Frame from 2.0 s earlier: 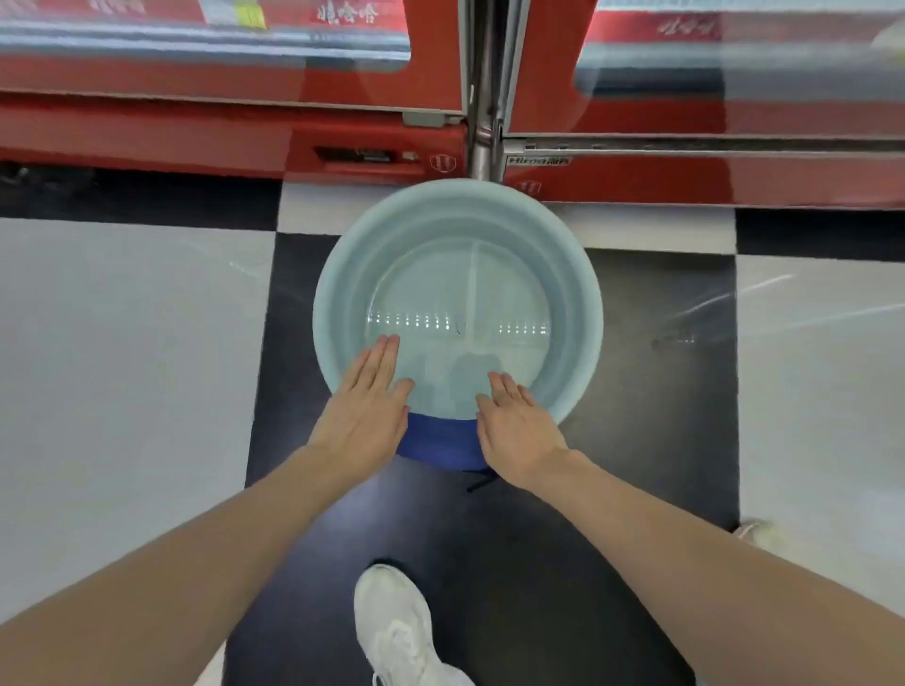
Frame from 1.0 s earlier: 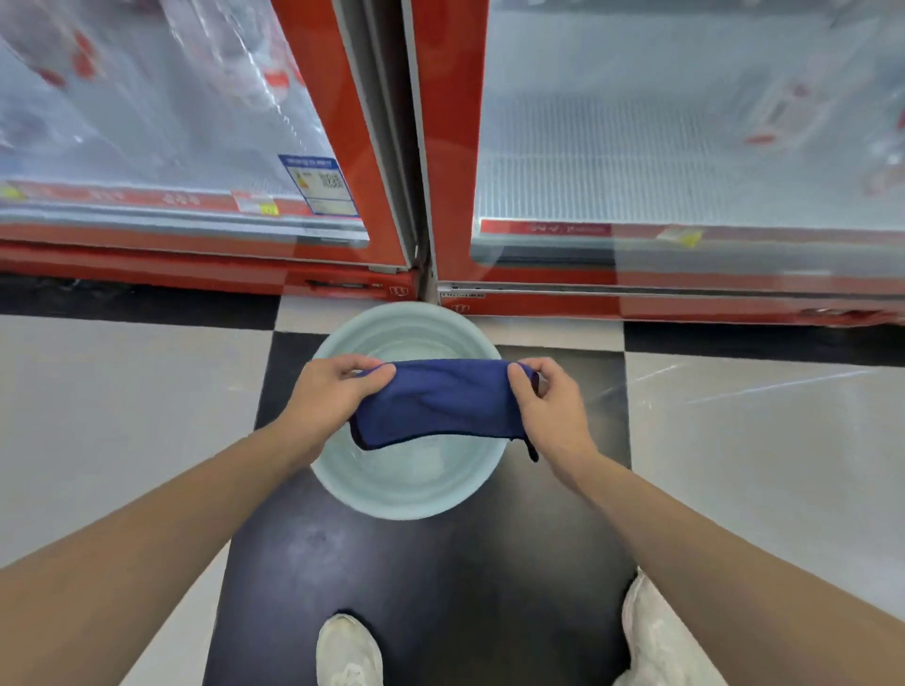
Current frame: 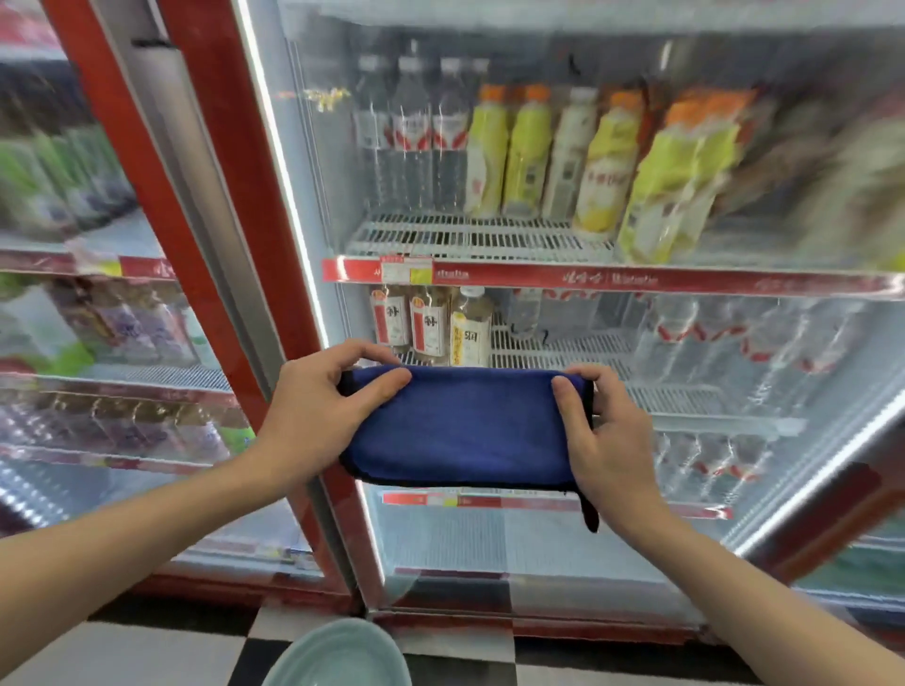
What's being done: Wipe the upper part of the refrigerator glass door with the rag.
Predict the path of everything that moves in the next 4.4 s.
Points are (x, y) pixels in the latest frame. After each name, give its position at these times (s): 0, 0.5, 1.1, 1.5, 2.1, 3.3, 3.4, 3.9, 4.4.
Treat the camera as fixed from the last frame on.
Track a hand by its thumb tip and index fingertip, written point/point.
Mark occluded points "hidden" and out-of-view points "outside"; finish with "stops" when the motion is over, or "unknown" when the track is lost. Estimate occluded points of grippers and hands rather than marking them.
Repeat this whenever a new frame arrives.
dark blue rag: (464, 427) (785, 36) hidden hidden hidden hidden hidden hidden hidden
left hand: (403, 370)/(403, 369) outside unknown
right hand: (558, 382)/(557, 387) (877, 27)/(902, 8) unknown

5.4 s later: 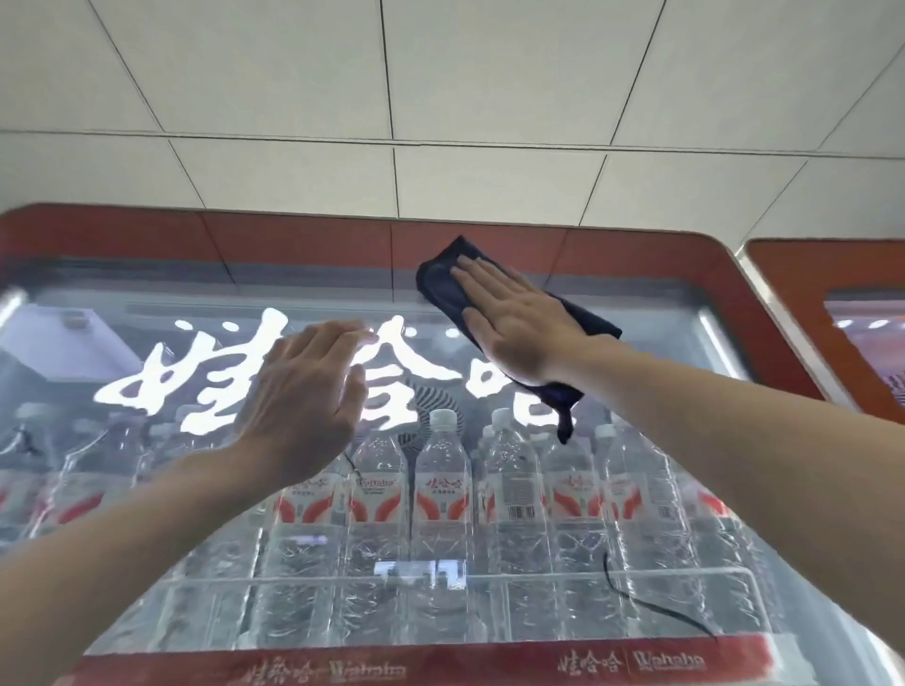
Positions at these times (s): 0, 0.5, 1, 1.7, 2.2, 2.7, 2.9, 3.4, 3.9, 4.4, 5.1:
dark blue rag: (509, 322) (430, 469) (427, 352) (356, 357) (342, 311) (274, 339) (294, 297) (221, 346) (63, 446) (116, 345) (59, 342)
left hand: (361, 369)/(369, 343) (275, 364)/(299, 332) (254, 372)/(278, 336) (193, 372)/(222, 336) (154, 390)/(187, 351) (77, 386)/(124, 349) (75, 386)/(124, 347) outside/(51, 349) outside outside outside
right hand: (465, 308)/(458, 264) (382, 483)/(357, 410) (371, 342)/(381, 291) (301, 365)/(290, 311) (292, 307)/(281, 267) (210, 342)/(209, 294) (239, 293)/(238, 250) (157, 343)/(152, 293) outside (36, 341)/(73, 286) outside/(14, 279)

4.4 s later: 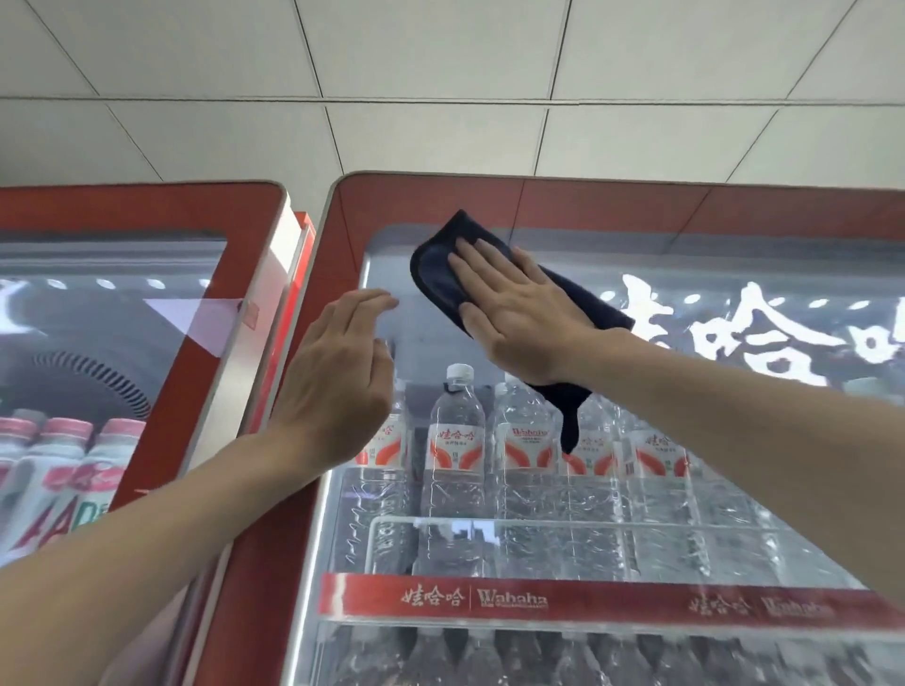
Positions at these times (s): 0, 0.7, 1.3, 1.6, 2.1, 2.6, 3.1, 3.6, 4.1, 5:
dark blue rag: (515, 308) (464, 304) (436, 259) (386, 317) (351, 430) (341, 433) (363, 369) (481, 466) (578, 562) (652, 419)
left hand: (376, 342)/(390, 303) (310, 344)/(331, 304) (256, 354)/(279, 316) (248, 389)/(266, 351) (235, 387)/(263, 354) (351, 393)/(352, 331) (423, 349)/(407, 294) (551, 432)/(556, 376) (667, 563)/(676, 494) (717, 404)/(701, 344)
right hand: (464, 304)/(455, 252) (404, 297)/(406, 245) (380, 250)/(385, 207) (323, 308)/(319, 258) (286, 390)/(316, 320) (354, 324)/(322, 353) (627, 462)/(606, 409) (711, 465)/(686, 412) (767, 465)/(720, 413) (897, 500)/(848, 419)

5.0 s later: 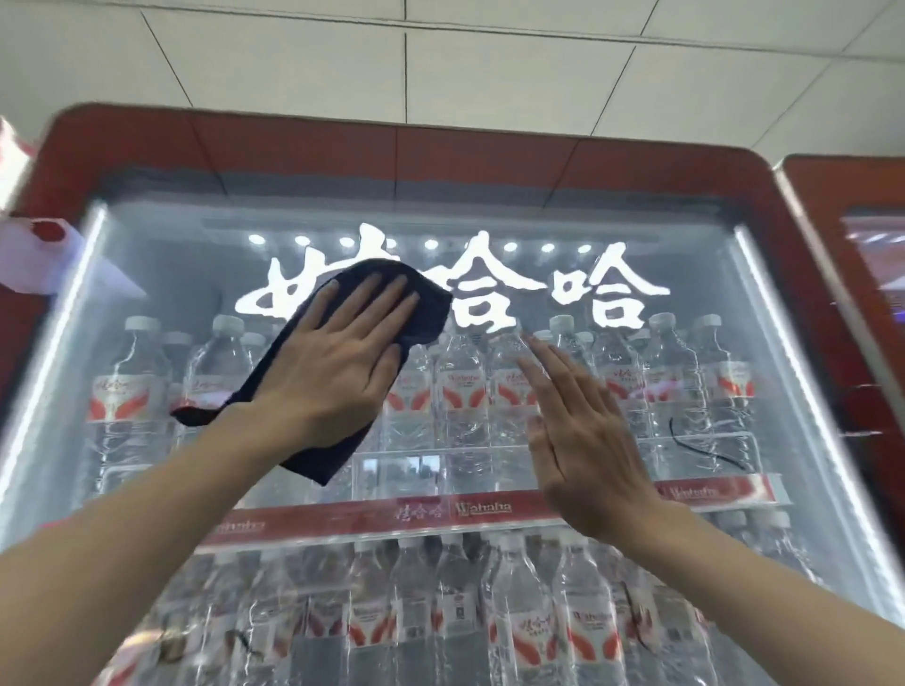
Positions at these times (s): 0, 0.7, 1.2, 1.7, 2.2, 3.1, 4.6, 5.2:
dark blue rag: (344, 362) (419, 340) (488, 421) (566, 488) (559, 385) (695, 510) (739, 376) (825, 457)
left hand: (396, 346)/(406, 291) (471, 319)/(470, 264) (545, 405)/(554, 347) (622, 485)/(629, 423) (612, 358)/(594, 302) (754, 514)/(760, 449) (797, 362)/(780, 312) (871, 448)/(849, 394)
right hand: (533, 418)/(522, 354) (594, 406)/(582, 359) (675, 384)/(652, 345) (696, 387)/(663, 358) (733, 396)/(697, 366) (798, 408)/(759, 378) (887, 413)/(857, 366) outside/(895, 381)

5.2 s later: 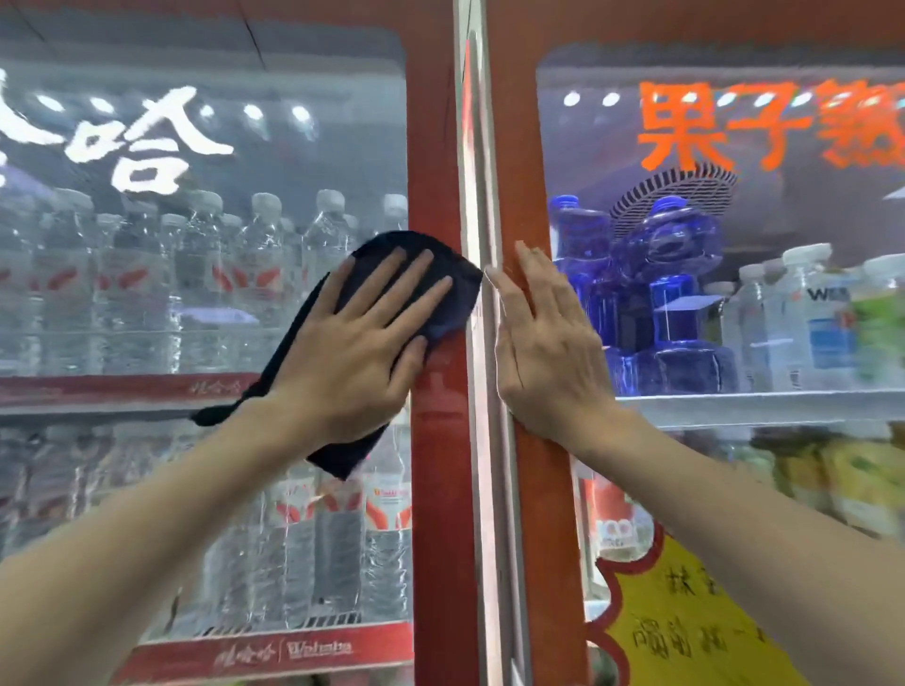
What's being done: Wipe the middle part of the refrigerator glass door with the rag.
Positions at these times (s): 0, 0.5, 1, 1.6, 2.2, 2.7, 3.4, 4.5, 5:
dark blue rag: (365, 348) (415, 360) (406, 367) (333, 504) (268, 520) (215, 488) (133, 537) (63, 427) (17, 427)
left hand: (420, 339)/(435, 280) (454, 330)/(426, 269) (296, 325)/(347, 270) (141, 407)/(181, 358) (69, 430)/(110, 379) (5, 436)/(46, 385) outside outside outside
right hand: (514, 324)/(505, 266) (514, 317)/(504, 276) (392, 304)/(396, 270) (275, 490)/(251, 416) (216, 534)/(174, 463) (151, 493)/(129, 412) (70, 557)/(25, 493) outside/(16, 326) outside

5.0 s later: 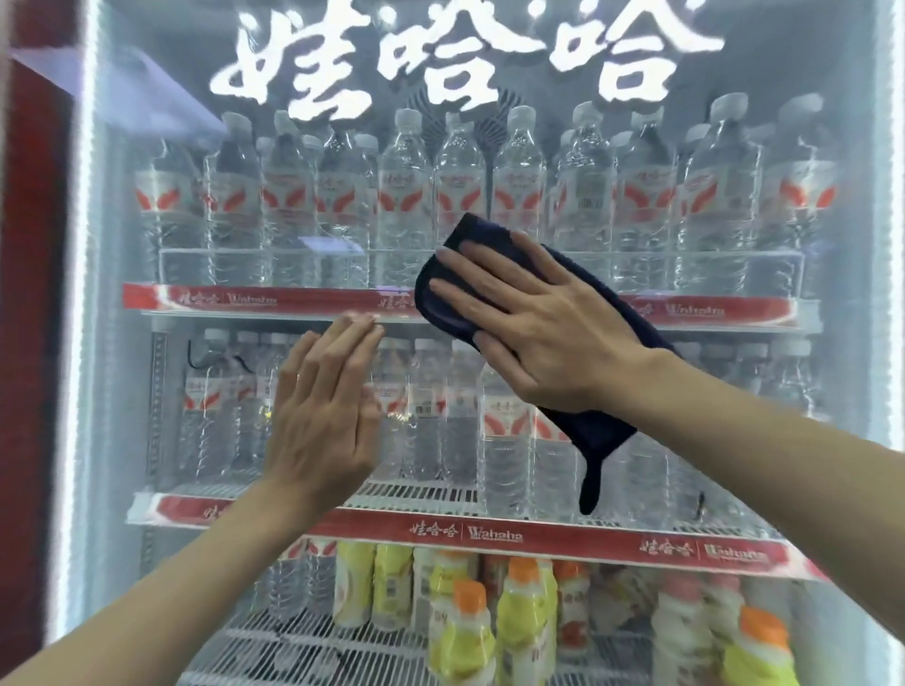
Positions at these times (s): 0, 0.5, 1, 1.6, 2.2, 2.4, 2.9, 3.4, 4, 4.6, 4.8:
dark blue rag: (544, 332) (507, 384) (440, 455) (391, 431) (333, 395) (327, 433) (295, 415) (276, 350) (217, 345) (165, 336) (127, 437)
left hand: (368, 387)/(372, 326) (311, 384)/(322, 327) (274, 379)/(285, 325) (202, 361)/(210, 311) (165, 367)/(172, 318) (136, 373)/(146, 322) (142, 376)/(150, 321) (94, 363)/(108, 312) (60, 373)/(76, 321) (25, 378)/(38, 325) (11, 382)/(18, 329)
right hand: (480, 328)/(448, 268) (449, 385)/(420, 319) (385, 464)/(354, 397) (338, 432)/(319, 360) (284, 384)/(275, 313) (275, 443)/(237, 392) (243, 413)/(228, 346) (227, 335)/(221, 267) (169, 337)/(155, 271) (117, 325)/(109, 260) (87, 433)/(68, 367)

